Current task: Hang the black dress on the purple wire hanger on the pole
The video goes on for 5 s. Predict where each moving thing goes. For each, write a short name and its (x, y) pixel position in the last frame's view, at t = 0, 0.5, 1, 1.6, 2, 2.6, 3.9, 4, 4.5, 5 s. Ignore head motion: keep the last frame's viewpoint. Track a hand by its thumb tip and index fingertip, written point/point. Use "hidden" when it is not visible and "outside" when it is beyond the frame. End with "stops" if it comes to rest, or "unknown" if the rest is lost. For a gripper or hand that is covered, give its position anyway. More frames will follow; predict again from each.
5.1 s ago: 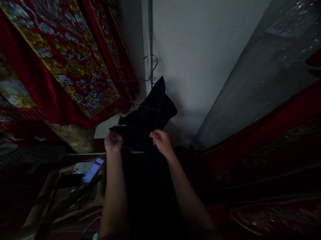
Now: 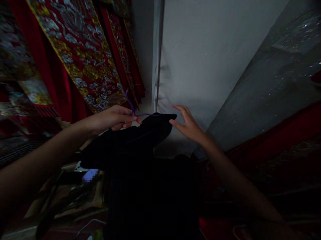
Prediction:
black dress: (135, 141) (148, 130) (162, 131) (157, 131) (157, 132) (154, 131) (152, 130) (148, 131) (152, 153) (160, 138)
purple wire hanger: (134, 114) (149, 78) (156, 86) (153, 88) stops
left hand: (140, 119)/(139, 122) (131, 87)/(125, 78) (156, 136)/(155, 135) (161, 153)/(152, 140) (159, 154)/(152, 143) (156, 152)/(157, 152) (116, 125)/(118, 127) (117, 129)/(119, 130) (150, 129)/(150, 131) (157, 140)/(151, 146)
right hand: (170, 121)/(169, 112) (188, 82)/(184, 88) (202, 99)/(197, 102) (157, 148)/(161, 152) (158, 152)/(161, 156) (160, 99)/(161, 103) (155, 132)/(156, 137) (155, 134)/(156, 138) (153, 138)/(151, 136) (169, 103)/(167, 106)

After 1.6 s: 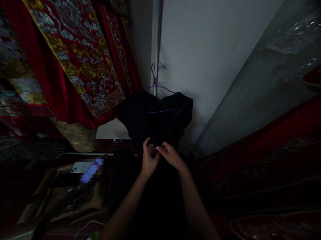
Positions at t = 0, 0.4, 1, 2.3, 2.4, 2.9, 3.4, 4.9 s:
black dress: (155, 130) (156, 132) (152, 131) (150, 130) (147, 131) (151, 153) (159, 138) (157, 131)
left hand: (160, 153)/(151, 139) (158, 153)/(151, 143) (155, 152)/(156, 151) (114, 125)/(116, 127) (116, 129)/(117, 130) (149, 128)/(150, 131) (157, 139)/(151, 146) (136, 100)/(139, 101)
right hand: (156, 148)/(160, 151) (157, 151)/(160, 156) (159, 99)/(160, 102) (154, 132)/(155, 137) (154, 133)/(155, 138) (152, 137)/(150, 136) (167, 102)/(165, 106) (197, 97)/(194, 92)

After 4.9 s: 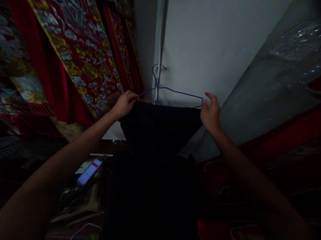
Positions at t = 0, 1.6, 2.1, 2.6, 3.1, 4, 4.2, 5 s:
black dress: (158, 133) (153, 128) (148, 134) (121, 153) (151, 126) (148, 130) (150, 132) (159, 133)
purple wire hanger: (158, 87) (156, 87) (124, 92) (146, 106) (168, 73) (164, 88) stops
left hand: (137, 101)/(141, 102) (124, 99)/(124, 101) (130, 84)/(132, 95) (165, 91)/(176, 100) (123, 104)/(134, 104) (133, 140)/(130, 137) (145, 146)/(134, 138) (155, 132)/(156, 128)
right hand: (199, 100)/(197, 95) (197, 101)/(186, 104) (170, 106)/(160, 109) (155, 127)/(163, 106) (176, 106)/(189, 88) (155, 136)/(155, 146) (157, 138)/(156, 146) (162, 99)/(161, 106)

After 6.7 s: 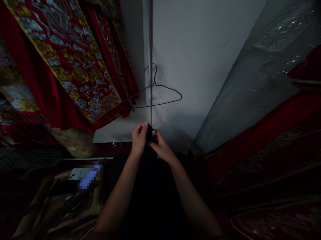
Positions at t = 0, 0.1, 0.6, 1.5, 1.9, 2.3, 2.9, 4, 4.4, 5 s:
black dress: (149, 155) (152, 153) (156, 139) (160, 132) (165, 128) (157, 128) (158, 122) (150, 120) (155, 128) (154, 128)
purple wire hanger: (154, 86) (154, 86) (154, 86) (155, 84) (153, 84) (152, 86) (163, 72) (144, 67) (148, 85) (148, 86)
left hand: (146, 122)/(147, 129) (147, 123)/(148, 127) (147, 144)/(143, 146) (135, 97)/(139, 98) (134, 92)/(133, 100) (127, 95)/(127, 95) (152, 88)/(152, 87) (134, 98)/(135, 94) (153, 141)/(152, 141) (153, 151)/(146, 140)
right hand: (149, 141)/(148, 133) (150, 138)/(148, 133) (159, 108)/(161, 113) (192, 103)/(191, 99) (193, 91)/(186, 97) unknown

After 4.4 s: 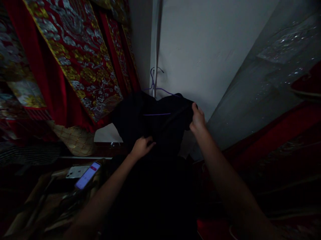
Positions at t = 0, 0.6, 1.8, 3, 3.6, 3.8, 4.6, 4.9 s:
black dress: (156, 130) (156, 130) (154, 132) (150, 129) (154, 133) (147, 137) (156, 148) (157, 160)
left hand: (154, 143)/(153, 143) (154, 154)/(147, 142) (158, 157)/(158, 153) (115, 95)/(116, 102) (131, 123)/(132, 125) (114, 116)/(115, 117) (143, 130)/(146, 132) (157, 135)/(158, 137)
right hand: (193, 103)/(192, 101) (153, 148)/(157, 152) (163, 126)/(162, 127) (159, 129)/(160, 133) (183, 134)/(182, 138) (176, 134)/(175, 137) (163, 137)/(162, 139) (156, 148)/(155, 140)

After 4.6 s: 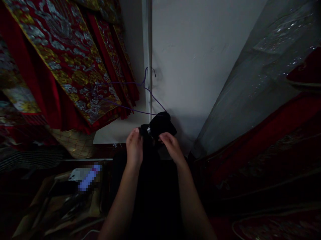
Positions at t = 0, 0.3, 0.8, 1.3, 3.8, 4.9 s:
black dress: (152, 147) (152, 159) (154, 140) (149, 142) (153, 122) (147, 125)
purple wire hanger: (142, 85) (142, 85) (142, 85) (142, 85) (136, 81) (161, 76)
left hand: (138, 129)/(142, 131) (152, 134)/(153, 136) (155, 146)/(154, 148) (132, 141)/(130, 141) (124, 95)/(125, 91) (122, 121)/(135, 120)
right hand: (160, 136)/(158, 138) (151, 147)/(150, 139) (159, 107)/(157, 105) (164, 108)/(168, 113) (199, 82)/(174, 93) (169, 107)/(181, 91)

